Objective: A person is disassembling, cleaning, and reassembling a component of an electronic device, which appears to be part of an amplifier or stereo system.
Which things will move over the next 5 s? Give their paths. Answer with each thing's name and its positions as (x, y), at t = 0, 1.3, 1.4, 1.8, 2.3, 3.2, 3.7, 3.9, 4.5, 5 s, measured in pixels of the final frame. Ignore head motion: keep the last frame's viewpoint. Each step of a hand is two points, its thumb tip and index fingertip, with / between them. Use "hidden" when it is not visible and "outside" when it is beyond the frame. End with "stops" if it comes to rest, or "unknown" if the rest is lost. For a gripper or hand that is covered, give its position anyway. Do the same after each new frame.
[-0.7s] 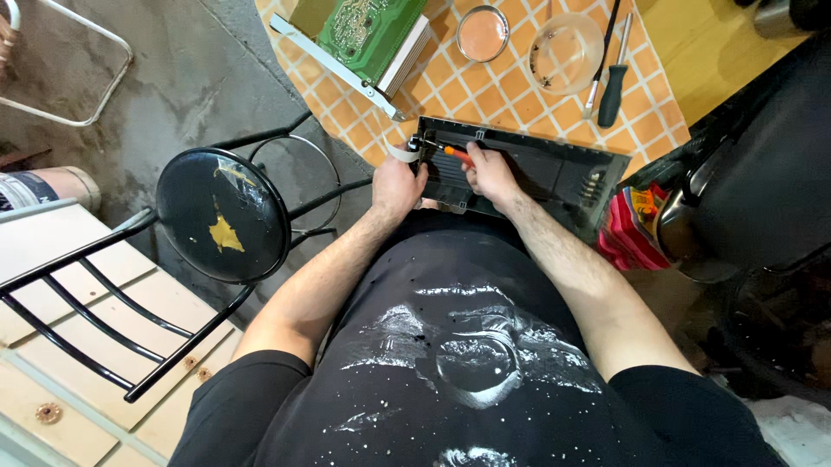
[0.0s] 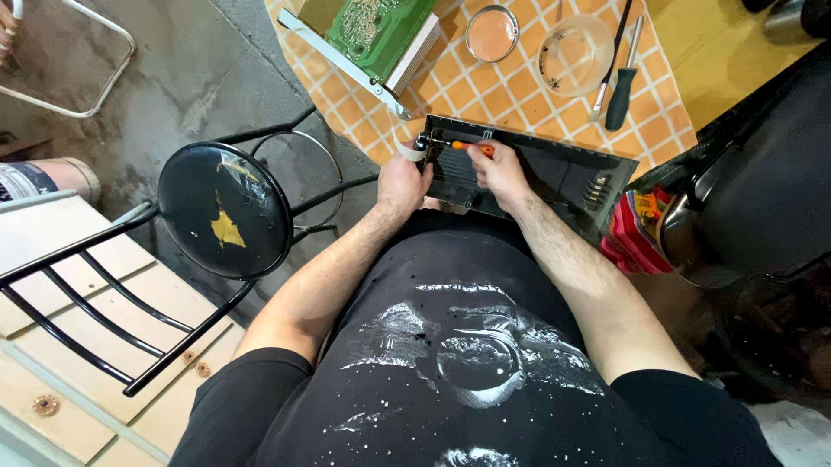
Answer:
orange-handled screwdriver: (462, 147) (503, 156) (515, 156) (576, 105) (539, 108) (536, 93) (519, 148) (521, 151) (514, 175) (514, 176)
black plastic device casing: (526, 179) (516, 176) (516, 176) (514, 175) (503, 188) (519, 171) (524, 178) stops
left hand: (439, 159)/(419, 160) (396, 148)/(387, 136) (392, 157)/(389, 156) (431, 173)/(424, 158) (422, 199)/(413, 175) (440, 194)/(425, 189) (480, 172)/(490, 165) (479, 162)/(486, 156) (473, 164)/(474, 157) (470, 168)/(474, 161)
right hand: (469, 146)/(469, 147) (509, 169)/(502, 161) (518, 169)/(515, 159) (563, 113)/(568, 91) (527, 120)/(521, 103) (507, 111)/(513, 100) (484, 174)/(487, 175) (495, 165)/(487, 158) (519, 180)/(517, 170) (517, 181)/(517, 170)

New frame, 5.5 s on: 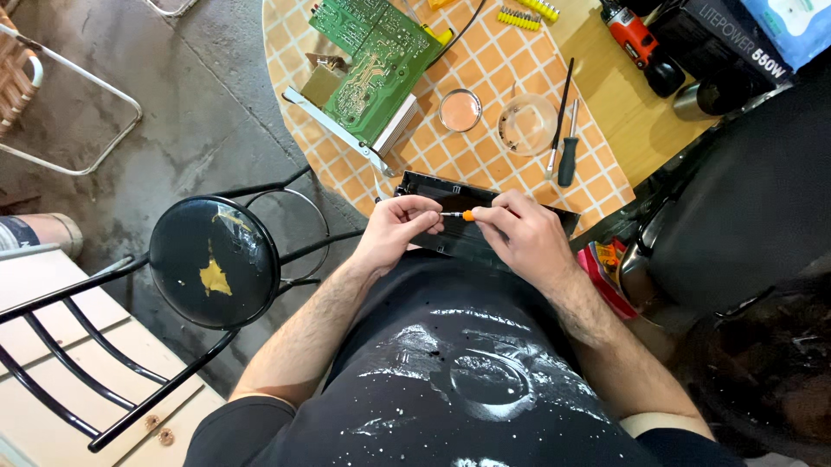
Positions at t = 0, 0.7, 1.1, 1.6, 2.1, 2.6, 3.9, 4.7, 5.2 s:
orange-handled screwdriver: (471, 215) (475, 214) (480, 214) (459, 227) (443, 224) (434, 223) stops
left hand: (436, 216)/(441, 208) (438, 215)/(443, 200) (424, 214)/(424, 196) (412, 231)/(393, 215) (403, 224)/(390, 219) (404, 225)/(392, 223) (409, 223)/(396, 225) stops
right hand: (482, 216)/(475, 213) (478, 219)/(477, 207) (483, 221)/(484, 208) (461, 233)/(461, 225) (444, 228)/(445, 223) (435, 228)/(435, 224) (434, 223)/(431, 221) (432, 217)/(431, 230) (427, 225)/(427, 231)

